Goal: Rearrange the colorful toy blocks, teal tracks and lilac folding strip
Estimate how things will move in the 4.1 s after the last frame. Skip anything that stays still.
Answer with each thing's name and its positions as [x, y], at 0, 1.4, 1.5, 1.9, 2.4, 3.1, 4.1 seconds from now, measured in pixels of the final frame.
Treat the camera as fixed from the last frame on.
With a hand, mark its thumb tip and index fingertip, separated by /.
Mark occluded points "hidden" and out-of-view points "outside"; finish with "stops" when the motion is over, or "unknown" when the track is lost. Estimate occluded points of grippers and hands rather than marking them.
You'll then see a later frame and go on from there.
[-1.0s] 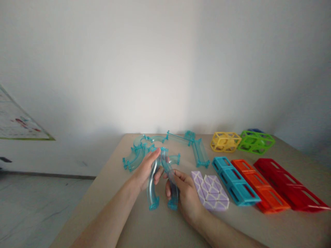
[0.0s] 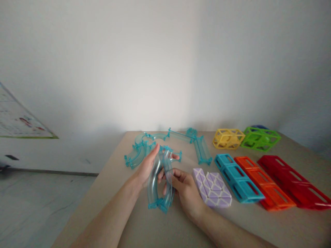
teal S-curved track half: [154, 180] [154, 166] [153, 169] [152, 177] [148, 180] [150, 178] [151, 174]
teal S-curved track half: [168, 180] [178, 175] [177, 175] [178, 178] [176, 183] [176, 182] [173, 175]
left hand: [159, 145]/[178, 159] [155, 141]/[160, 149] [156, 141]/[158, 150] [153, 140]/[160, 160] [160, 146]/[164, 165] [158, 144]/[166, 150] [157, 143]/[158, 151]
right hand: [168, 170]/[160, 181] [177, 167]/[174, 168] [176, 167]/[174, 169] [175, 166]/[174, 172] [171, 168]/[167, 174] [171, 168]/[167, 173] [174, 169]/[169, 162]

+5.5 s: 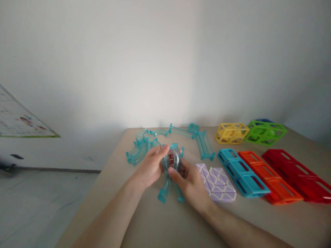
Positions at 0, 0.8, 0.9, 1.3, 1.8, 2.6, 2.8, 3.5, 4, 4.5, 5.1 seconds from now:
teal S-curved track half: [168, 175] [158, 180] [159, 181] [161, 175] [160, 171] [162, 173] [162, 175] [136, 160] [127, 160] [151, 170] [170, 152]
teal S-curved track half: [177, 171] [162, 183] [162, 185] [168, 178] [168, 171] [170, 174] [170, 176] [160, 183] [160, 190] [163, 191] [163, 191]
teal straight track half: [141, 152] [141, 152] [141, 152] [141, 152] [141, 152] [141, 152] [141, 152] [141, 152] [141, 152] [146, 153] [150, 154]
left hand: [171, 144]/[174, 151] [165, 143]/[171, 155] [167, 144]/[174, 156] [168, 145]/[170, 146] [165, 143]/[167, 145] [170, 152]/[171, 146] [168, 147]/[169, 145] [131, 133]/[142, 135] [119, 134]/[133, 130] [153, 136]/[159, 141] [145, 136]/[146, 141]
right hand: [170, 168]/[168, 164] [173, 176]/[155, 171] [173, 178]/[153, 174] [170, 176]/[166, 163] [164, 173]/[161, 159] [167, 169]/[162, 155] [165, 172]/[160, 160] [160, 191]/[159, 179] [162, 198]/[157, 185] [166, 180]/[160, 171] [175, 167]/[174, 156]

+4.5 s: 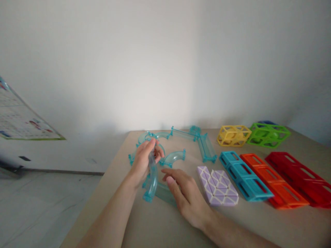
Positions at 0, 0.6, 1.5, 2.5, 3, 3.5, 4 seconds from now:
teal S-curved track half: [153, 172] [171, 155] [163, 163] [162, 175] stops
teal straight track half: [147, 155] [151, 156] [130, 134] [164, 156] [179, 152] [175, 154] [166, 160]
left hand: [154, 139]/[160, 144] [147, 139]/[148, 143] [132, 137]/[133, 136] [168, 159]/[167, 157] [142, 144]/[141, 146] [146, 154]/[143, 153] [147, 154]/[144, 146]
right hand: [168, 182]/[162, 173] [176, 169]/[175, 159] [173, 172]/[170, 166] [167, 176]/[172, 161] [183, 165]/[180, 163] [181, 165]/[179, 165] [176, 172]/[173, 172]

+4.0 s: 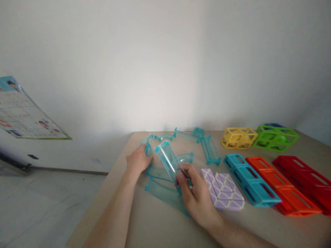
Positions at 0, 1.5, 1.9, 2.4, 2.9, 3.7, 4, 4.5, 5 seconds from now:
teal straight track half: [170, 161] [150, 156] [155, 157] [155, 153] [160, 161] [163, 164] [165, 163] [164, 168] [169, 170]
teal straight track half: [187, 136] [182, 134] [173, 137] [173, 156] [180, 157] [179, 159] [182, 161] [183, 167] [181, 169]
left hand: [151, 156]/[147, 147] [153, 140]/[155, 148] [154, 141]/[157, 143] [149, 138]/[158, 139] [164, 147]/[170, 144] [167, 146]/[171, 146] [166, 146]/[172, 148] [168, 149]/[172, 150] [171, 152]/[174, 152]
right hand: [180, 174]/[177, 174] [187, 138]/[189, 135] [179, 142]/[176, 145] [180, 157]/[179, 167] [181, 158]/[180, 166] [181, 161]/[182, 154] [183, 158]/[184, 155] [184, 157]/[179, 174] [181, 158]/[179, 172]

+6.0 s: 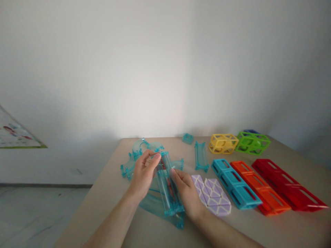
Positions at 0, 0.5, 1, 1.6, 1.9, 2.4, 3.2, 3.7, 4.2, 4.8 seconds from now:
teal straight track half: [158, 174] [157, 170] [154, 166] [154, 164] [155, 164] [187, 142] [183, 155] stops
teal straight track half: [171, 180] [161, 166] [157, 162] [156, 161] [157, 160] [188, 140] [183, 153] stops
right hand: [171, 167]/[171, 185] [163, 182]/[164, 165] [164, 175]/[163, 166] [169, 167]/[165, 164] [166, 169]/[167, 161] [186, 152]/[188, 147] [180, 163]/[185, 164] [193, 176]/[185, 158] [193, 177]/[183, 162] [198, 166]/[196, 169]

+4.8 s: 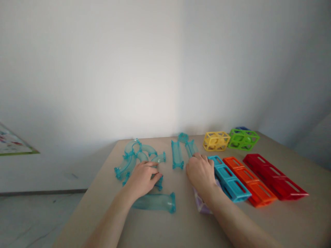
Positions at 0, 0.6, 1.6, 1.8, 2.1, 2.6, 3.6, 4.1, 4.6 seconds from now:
teal S-curved track half: [154, 181] [154, 181] [131, 166] [129, 162] [130, 157] [123, 157] [134, 168] [115, 162] [121, 163]
teal S-curved track half: [153, 203] [153, 203] [153, 203] [153, 203] [149, 201] [149, 195] [163, 173] [152, 196] [152, 203]
left hand: [162, 173]/[159, 180] [162, 173]/[159, 179] [124, 148]/[126, 153] [121, 152]/[123, 152] [122, 150]/[125, 147] [111, 149]/[119, 142] [133, 149]/[135, 155] [113, 154]/[110, 154] [122, 152]/[119, 153]
right hand: [192, 163]/[191, 166] [194, 165]/[190, 166] [160, 181]/[157, 177] [154, 201]/[152, 189] [157, 212]/[153, 199] [157, 202]/[151, 191] [165, 167]/[163, 172] [159, 192]/[150, 189] [157, 192]/[150, 193]

